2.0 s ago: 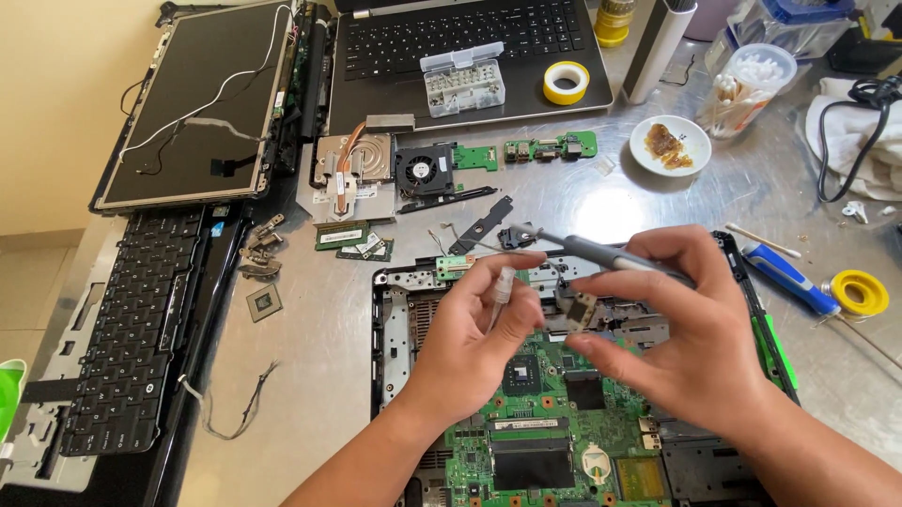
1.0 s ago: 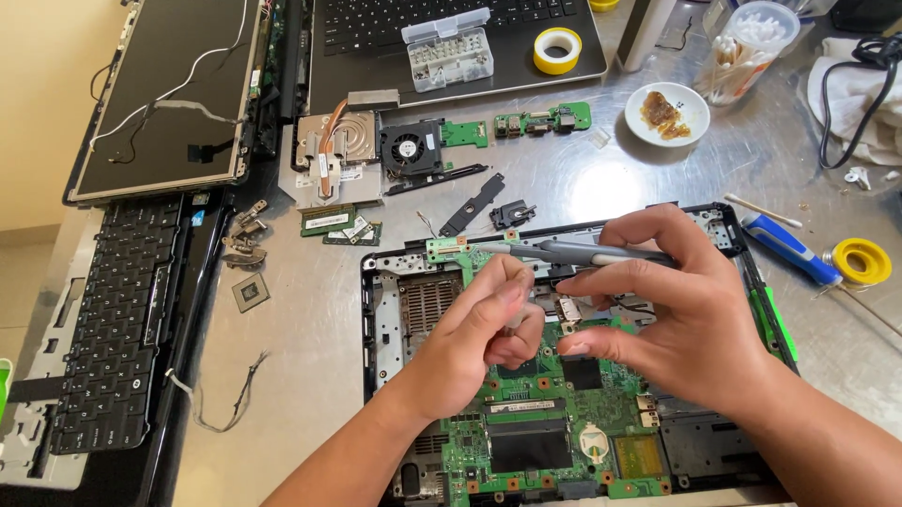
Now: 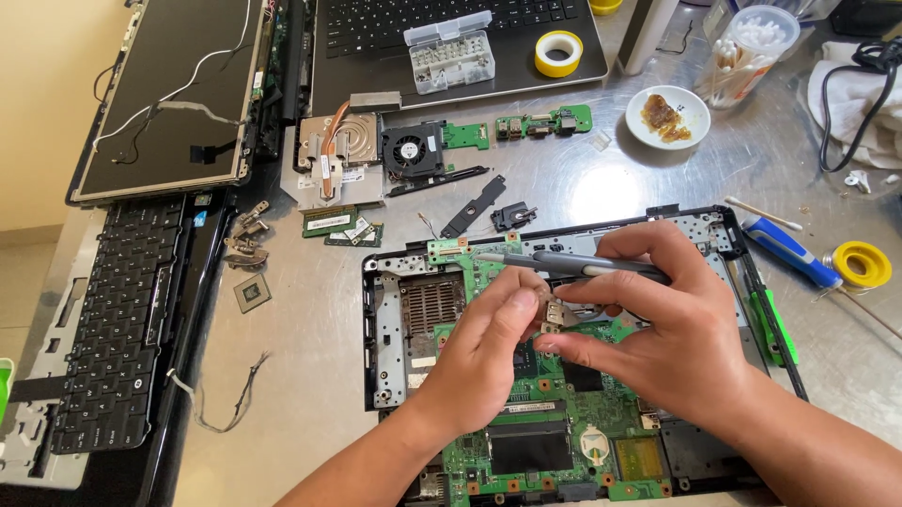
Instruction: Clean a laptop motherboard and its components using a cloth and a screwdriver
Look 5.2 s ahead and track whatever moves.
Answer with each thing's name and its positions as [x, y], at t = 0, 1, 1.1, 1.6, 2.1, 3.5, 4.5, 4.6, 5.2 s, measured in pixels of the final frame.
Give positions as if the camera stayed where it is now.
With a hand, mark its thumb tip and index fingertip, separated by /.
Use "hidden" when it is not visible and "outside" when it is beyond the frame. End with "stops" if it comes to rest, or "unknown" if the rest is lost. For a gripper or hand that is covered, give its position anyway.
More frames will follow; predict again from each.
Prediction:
gray precision screwdriver: [569, 263] [575, 268] [574, 267] [575, 267] [574, 267] [587, 260] [570, 266] [572, 259] [630, 231]
small metal port with gray cable: [552, 314] [552, 318] [552, 319] [552, 318] [552, 316] [616, 313] [589, 325] [587, 308] [465, 239]
small translucent white tube: hidden hidden hidden hidden hidden [269, 323] [260, 301] stops
left hand: [528, 293]/[546, 312] [529, 295]/[550, 318] [527, 291]/[554, 310] [527, 293]/[555, 307] [529, 292]/[552, 306] [250, 312]/[247, 303] [552, 323]/[585, 290] [565, 300]/[593, 273] [456, 257]/[473, 249]
right hand: [547, 344]/[568, 295] [545, 339]/[569, 300] [545, 340]/[568, 300] [544, 339]/[569, 301] [543, 339]/[566, 299] [637, 336]/[602, 292] [602, 343]/[574, 293] [602, 321]/[576, 284] [658, 261]/[663, 220]

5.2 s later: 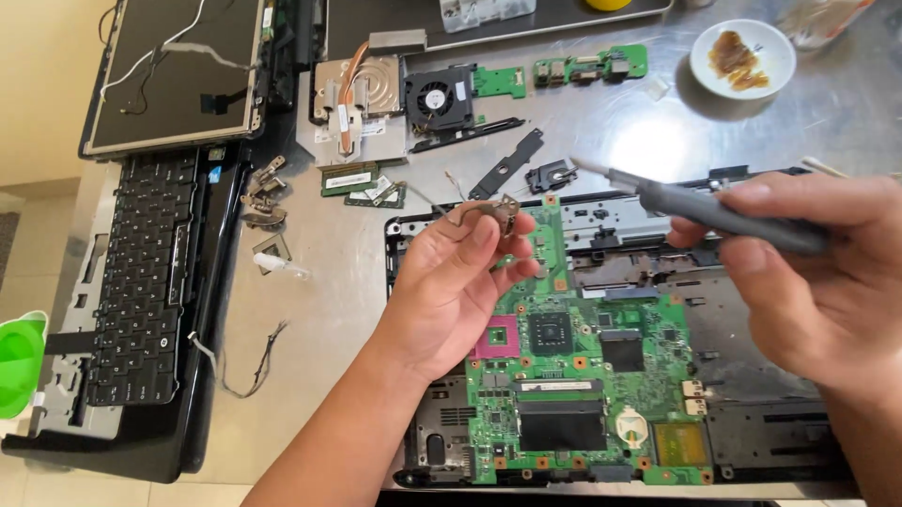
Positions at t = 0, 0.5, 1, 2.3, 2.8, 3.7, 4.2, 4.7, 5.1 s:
gray precision screwdriver: [700, 208] [643, 259] [647, 259] [658, 276] [645, 289] [652, 276] [687, 222] [697, 268] [672, 299]
small metal port with gray cable: [503, 213] [521, 224] [532, 234] [539, 242] [544, 246] [540, 242] [543, 260] [553, 259] [563, 274]
left hand: [492, 233]/[510, 224] [502, 242]/[497, 241] [517, 250]/[504, 253] [523, 251]/[533, 254] [527, 255]/[532, 257] [520, 253]/[513, 264] [520, 267]/[512, 268] [531, 274]/[509, 262] [544, 289]/[518, 278]
right hand: [733, 246]/[745, 196] [696, 280]/[691, 268] [677, 275]/[666, 265] [679, 298]/[666, 281] [672, 308]/[657, 292] [680, 300]/[666, 280] [729, 220]/[707, 206] [757, 282]/[747, 256] [726, 323]/[722, 310]

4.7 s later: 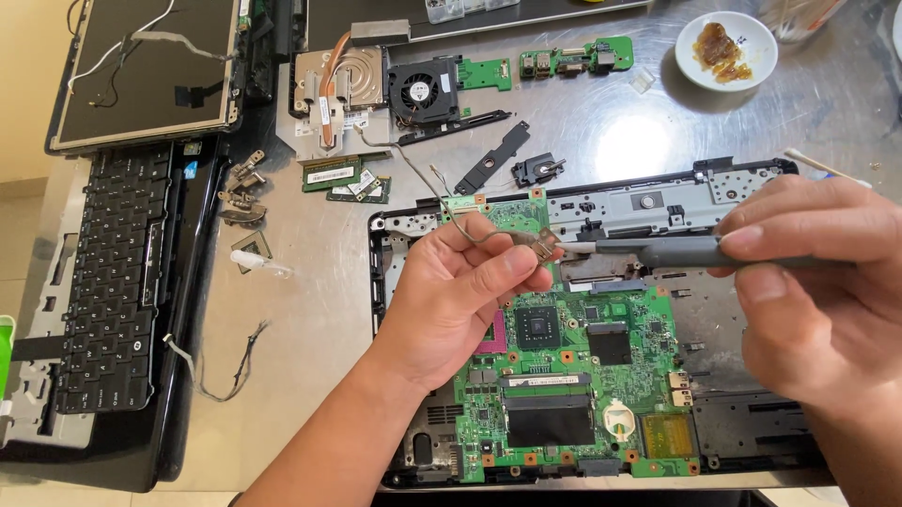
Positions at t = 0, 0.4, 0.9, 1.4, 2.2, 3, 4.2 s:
gray precision screwdriver: [691, 252] [667, 284] [690, 316] [688, 315] [690, 291] [676, 290] [700, 296]
small metal port with gray cable: [544, 246] [555, 262] [554, 262] [555, 280] [561, 281] [526, 268] [565, 301]
left hand: [522, 262]/[499, 251] [535, 277]/[508, 267] [533, 279]/[511, 261] [539, 293]/[513, 277] [539, 289]/[554, 253] [526, 268]/[520, 263] [559, 308]/[554, 283]
right hand: [752, 265]/[741, 239] [721, 308]/[718, 294] [753, 351]/[744, 321] [744, 354]/[735, 323] [758, 326]/[752, 295] [716, 347]/[707, 304] [778, 325]/[752, 313]

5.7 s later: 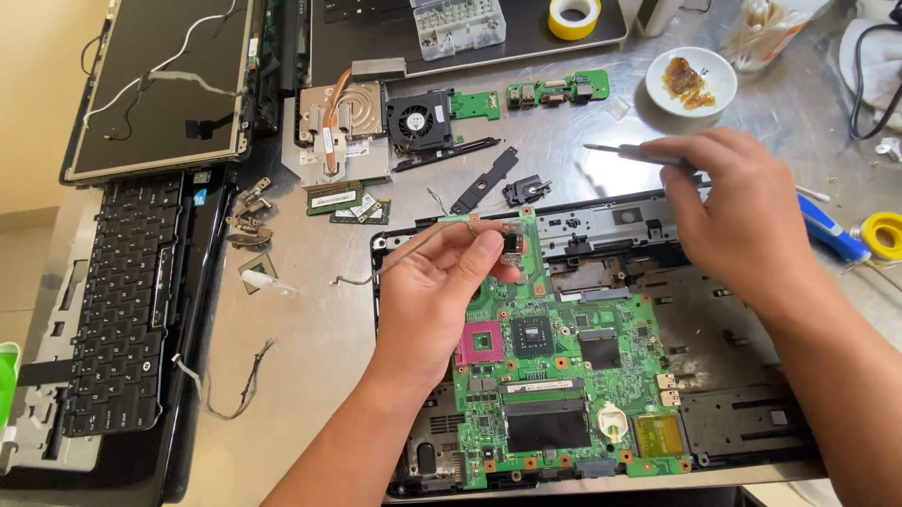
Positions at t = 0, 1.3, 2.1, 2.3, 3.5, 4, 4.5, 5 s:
gray precision screwdriver: [651, 155] [621, 161] stops
small metal port with gray cable: [512, 242] [505, 237] [528, 298] outside hidden outside outside outside
stained white cloth: [877, 70] [877, 70] outside outside [570, 471] [631, 450] [630, 409] outside
left hand: [497, 243]/[503, 232] [492, 247]/[473, 200] [516, 318]/[488, 251] outside unknown
right hand: [669, 169]/[641, 146] outside unknown

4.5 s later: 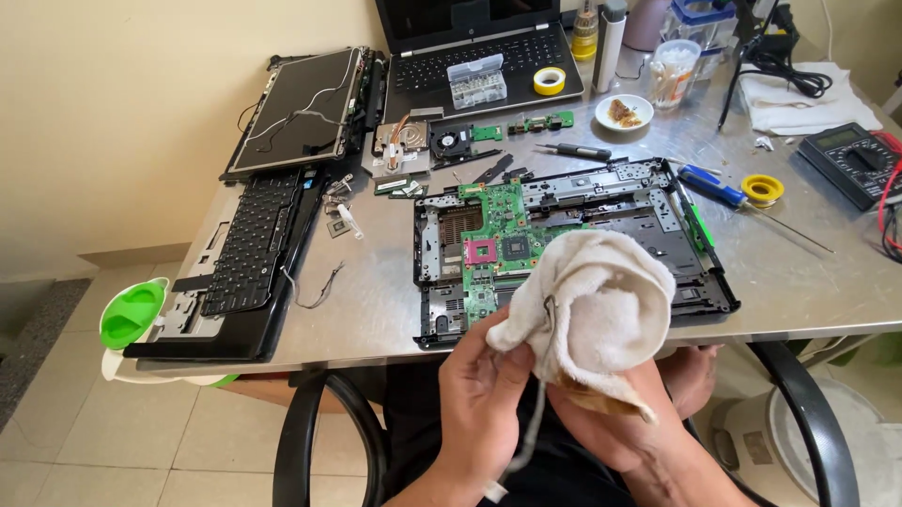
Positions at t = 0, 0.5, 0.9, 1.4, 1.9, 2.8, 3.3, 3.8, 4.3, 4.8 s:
small metal port with gray cable: [505, 404] [523, 387] [573, 342] [504, 385] [526, 386] [565, 390] [494, 346] [504, 380] [532, 358] [590, 321]
stained white cloth: [592, 313] [576, 361] [595, 329] [520, 362] [540, 330] [580, 354] [463, 318] [449, 349] [473, 326] [535, 284]
left hand: [528, 350]/[521, 301] [497, 388]/[499, 369] [458, 358]/[462, 349] [486, 381]/[462, 350] [526, 352]/[498, 305] [559, 355]/[540, 305] [484, 361]/[428, 310] [488, 396]/[447, 365] [480, 350]/[420, 294] [468, 334]/[417, 297]
right hand: [616, 313]/[588, 292] [568, 379]/[575, 266] [540, 371]/[535, 266] [517, 380]/[485, 303] [546, 353]/[564, 273] [601, 345]/[600, 302] [589, 336]/[556, 323] [507, 368]/[508, 343] [544, 361]/[515, 326] [600, 324]/[616, 306]

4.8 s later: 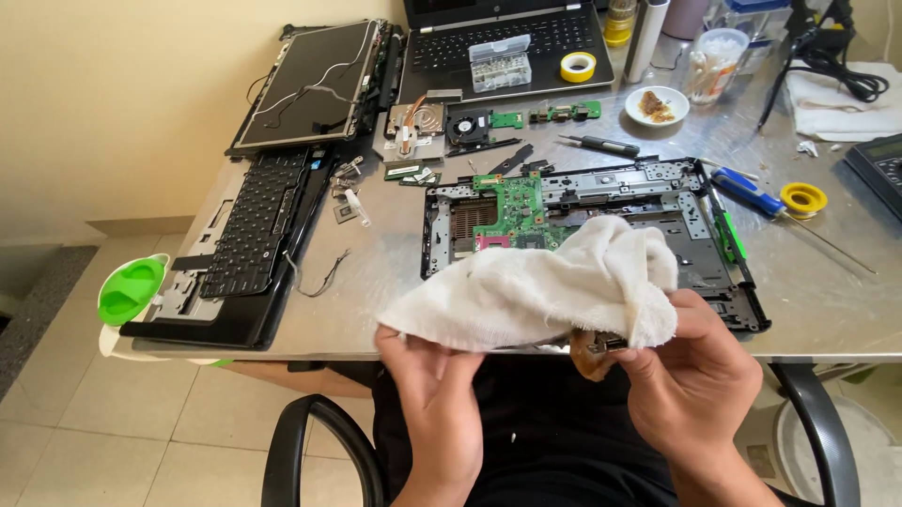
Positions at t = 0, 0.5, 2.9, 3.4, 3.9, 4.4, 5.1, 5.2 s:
small metal port with gray cable: [609, 342] [690, 341] hidden [574, 338] [555, 353] [520, 369] [594, 359] [626, 356]
stained white cloth: [550, 296] [613, 337] hidden [763, 352] [672, 360] [616, 333] [677, 336] [693, 330]
left hand: [475, 347]/[422, 303] [563, 347]/[548, 277] [602, 362]/[570, 369] [598, 333]/[552, 338] [546, 352]/[541, 358] [528, 352]/[499, 369] [602, 359]/[600, 344] [627, 372]/[625, 339]
right hand: [621, 348]/[639, 328] [694, 357]/[705, 330] unknown

